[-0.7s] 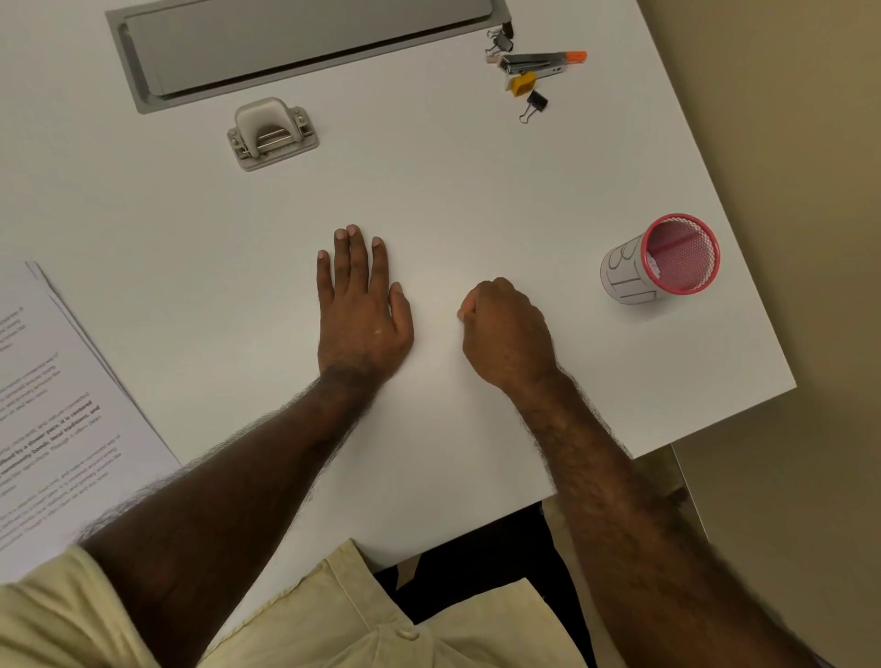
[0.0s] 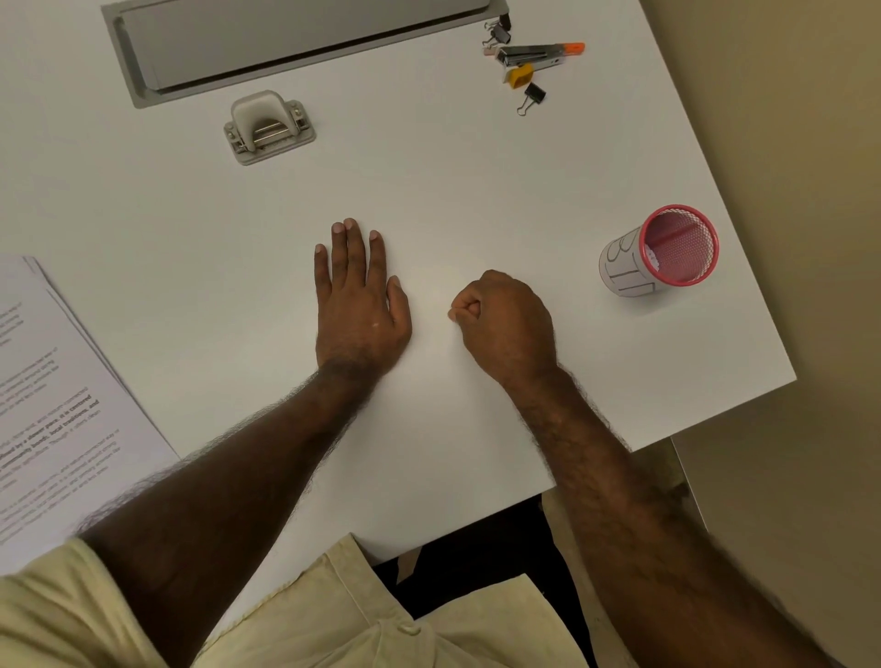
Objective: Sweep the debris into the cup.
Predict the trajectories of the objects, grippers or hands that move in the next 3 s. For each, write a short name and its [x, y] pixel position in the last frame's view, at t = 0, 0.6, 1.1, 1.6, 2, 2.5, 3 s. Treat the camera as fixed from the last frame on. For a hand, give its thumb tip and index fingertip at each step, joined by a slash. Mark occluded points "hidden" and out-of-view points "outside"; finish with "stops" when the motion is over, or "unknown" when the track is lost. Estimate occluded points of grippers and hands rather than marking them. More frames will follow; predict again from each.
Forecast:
right hand: [465, 310]/[462, 319] [534, 287]/[519, 286] [718, 239]/[701, 239] [539, 298]/[540, 300] [521, 313]/[519, 320] [637, 260]/[620, 261] [697, 236]/[692, 238]

